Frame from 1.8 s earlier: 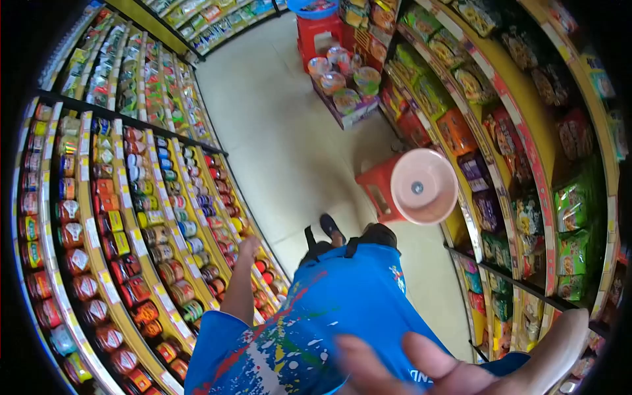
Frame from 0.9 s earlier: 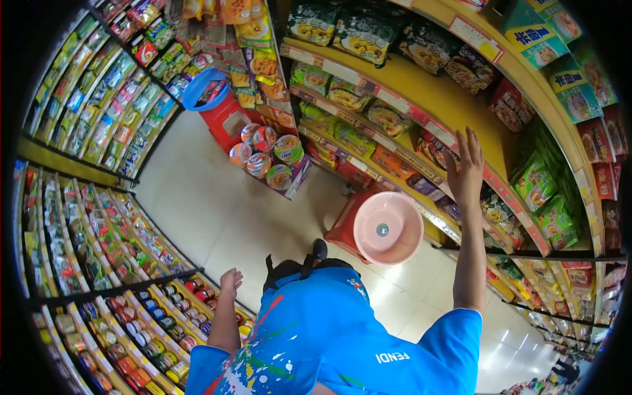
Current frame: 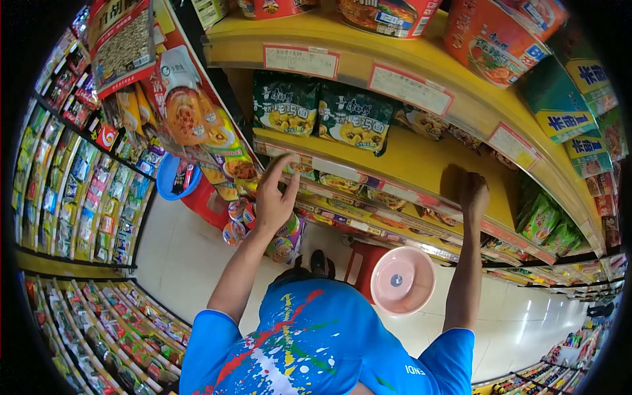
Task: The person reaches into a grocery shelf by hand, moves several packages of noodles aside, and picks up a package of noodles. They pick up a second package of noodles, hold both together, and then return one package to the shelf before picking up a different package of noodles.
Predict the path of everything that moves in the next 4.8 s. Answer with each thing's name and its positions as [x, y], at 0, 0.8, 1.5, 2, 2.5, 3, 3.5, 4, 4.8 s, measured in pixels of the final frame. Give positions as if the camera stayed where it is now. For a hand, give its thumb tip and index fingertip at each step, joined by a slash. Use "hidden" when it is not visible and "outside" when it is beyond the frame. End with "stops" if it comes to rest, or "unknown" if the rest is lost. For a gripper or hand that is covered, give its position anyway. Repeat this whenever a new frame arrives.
left hand: [296, 175]/[290, 159] [317, 102]/[309, 77] [398, 109]/[388, 71] [423, 128]/[426, 92] [429, 123]/[447, 95] [437, 115]/[457, 103] [442, 137]/[461, 125] [445, 206]/[455, 176] [445, 203]/[449, 172]
right hand: [467, 172]/[469, 173] [463, 171]/[466, 175] [461, 166]/[469, 173] [459, 167]/[469, 172] [461, 167]/[469, 172] [460, 166]/[470, 170] [461, 167]/[470, 171] [480, 157]/[496, 159] [492, 144]/[503, 138]

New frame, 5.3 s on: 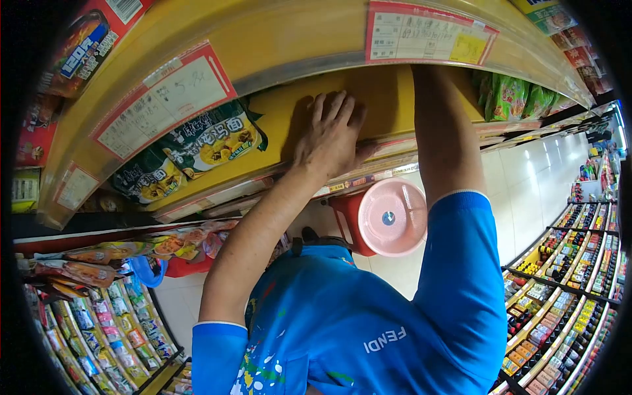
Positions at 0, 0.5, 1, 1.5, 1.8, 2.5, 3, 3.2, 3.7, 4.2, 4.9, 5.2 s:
left hand: [375, 146]/[363, 106] [376, 145]/[362, 106] [377, 147]/[362, 106] [376, 150]/[372, 118] [380, 219]/[388, 209] [296, 186]/[278, 164] [287, 186]/[265, 171] [286, 177]/[263, 164] [288, 181]/[262, 163] [229, 202]/[197, 200] [245, 208]/[216, 197] [244, 209]/[216, 197]
right hand: [393, 21]/[403, 9] [395, 21]/[406, 7] [429, 56]/[447, 41] [414, 261]/[418, 253] [405, 312]/[407, 308] [407, 311]/[407, 309] [401, 307]/[401, 305] [400, 306]/[399, 304] [402, 307]/[402, 305] [405, 303]/[405, 301] stops

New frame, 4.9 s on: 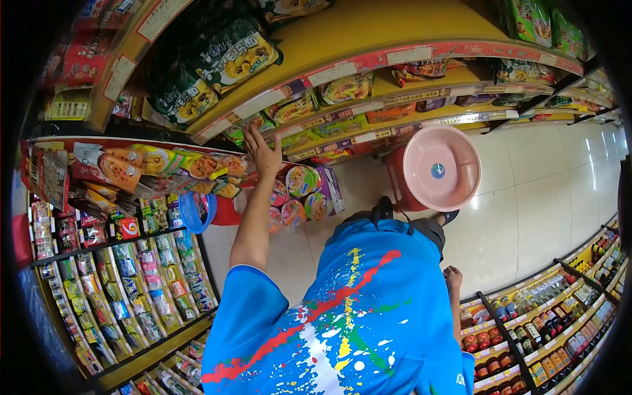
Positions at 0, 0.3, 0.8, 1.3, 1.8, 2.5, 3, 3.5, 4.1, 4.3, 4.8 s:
yellow-green instant noodle packet: [347, 90] [347, 90] [347, 90] [347, 90] [347, 90] [347, 90] [347, 90] [355, 85] [356, 83] [362, 83] [361, 81]
left hand: [278, 135]/[251, 125] [276, 135]/[250, 123] [285, 135]/[259, 122] [291, 134]/[265, 119] [310, 125]/[288, 103] [303, 127]/[282, 107] [294, 122]/[274, 107] [339, 93]/[319, 82] [350, 89]/[322, 83] [360, 91]/[333, 95] [359, 81]/[328, 89]
right hand: [446, 267]/[447, 265] [448, 266]/[449, 265] [445, 268]/[445, 266] [446, 266]/[446, 265] [444, 267]/[444, 265] [444, 268]/[444, 266] [443, 268]/[443, 265] [442, 266]/[441, 264] [434, 274]/[432, 272] [433, 273]/[432, 271] [437, 274]/[437, 273]

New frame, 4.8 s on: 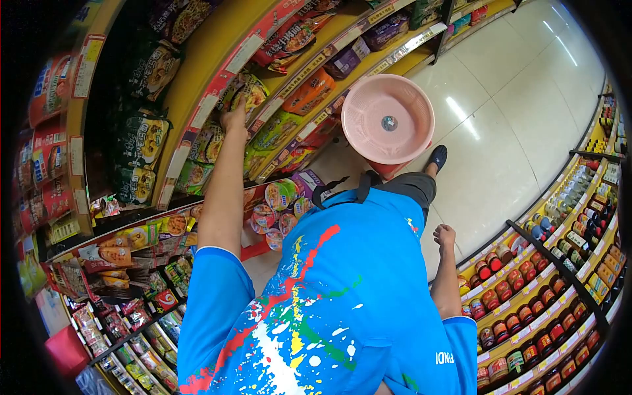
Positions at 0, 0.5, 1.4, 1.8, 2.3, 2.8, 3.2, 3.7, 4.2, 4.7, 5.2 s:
yellow-green instant noodle packet: [246, 94] [247, 93] [251, 94] [267, 114] [317, 167] [309, 175] [306, 179] [309, 177] [306, 173] [304, 172] [255, 135]
left hand: [244, 95]/[232, 115] [242, 98]/[224, 118] [226, 99]/[229, 95] [239, 120]/[250, 113] [276, 166]/[286, 162] [259, 168]/[269, 163] [255, 171]/[258, 174] [243, 168]/[253, 170] [265, 178]/[272, 172] [272, 181]/[274, 168] [237, 144]/[239, 139]
right hand: [438, 226]/[438, 224] [436, 226]/[436, 224] [438, 226]/[438, 224] [445, 194]/[446, 190] [321, 176]/[325, 152] [309, 180]/[311, 161] [306, 181]/[307, 164] [310, 172]/[309, 163] [316, 171]/[315, 159] [313, 168]/[314, 156] [436, 168]/[430, 167]

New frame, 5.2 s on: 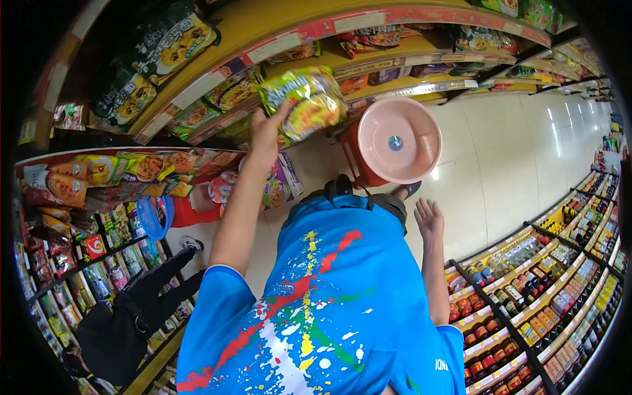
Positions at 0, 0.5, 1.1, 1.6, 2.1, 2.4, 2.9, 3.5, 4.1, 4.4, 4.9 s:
yellow-green instant noodle packet: [304, 102] [315, 66] [353, 130] [360, 140] [366, 138] [356, 124] [306, 53] [309, 59] stops
left hand: [287, 103]/[285, 98] [288, 58]/[278, 55] [324, 118]/[330, 118] [324, 129]/[328, 128] [334, 137]/[335, 135] [330, 129]/[330, 126] [279, 57]/[272, 57] [287, 59]/[263, 60] [403, 50]/[405, 27] [391, 49]/[386, 27] [397, 54]/[389, 29]
right hand: [435, 201]/[427, 198] [411, 257]/[409, 257] [399, 161]/[395, 147] [362, 158]/[359, 149] [365, 155]/[363, 146] [368, 160]/[367, 144] [408, 198]/[411, 192] [431, 247]/[429, 247] [460, 229]/[459, 228] [464, 231]/[462, 231] [490, 233]/[487, 232]

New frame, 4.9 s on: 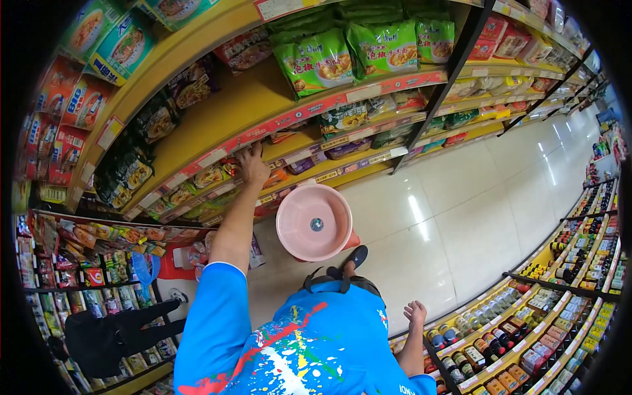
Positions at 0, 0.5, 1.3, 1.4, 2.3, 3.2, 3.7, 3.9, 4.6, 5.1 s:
clear udon noodle packet with red top: [381, 105] [381, 105] [381, 105] [381, 105] [381, 105] [376, 115] [376, 108] [377, 107] [405, 108] [409, 137]
left hand: [264, 162]/[258, 142] [270, 173]/[263, 152] [331, 148]/[310, 127] [339, 140]/[314, 120] [345, 114]/[312, 117] [378, 142]/[362, 138] [391, 149]/[379, 145] [387, 142]/[371, 135] [386, 134]/[377, 132] [396, 123]/[403, 125]
right hand: [413, 302]/[415, 301] [415, 329]/[416, 327] [471, 264]/[470, 263] [469, 266]/[468, 265] [467, 238]/[466, 238] [386, 100]/[380, 102] [386, 91]/[382, 95] [385, 81]/[379, 84] [413, 107]/[409, 103] [426, 143]/[418, 138]

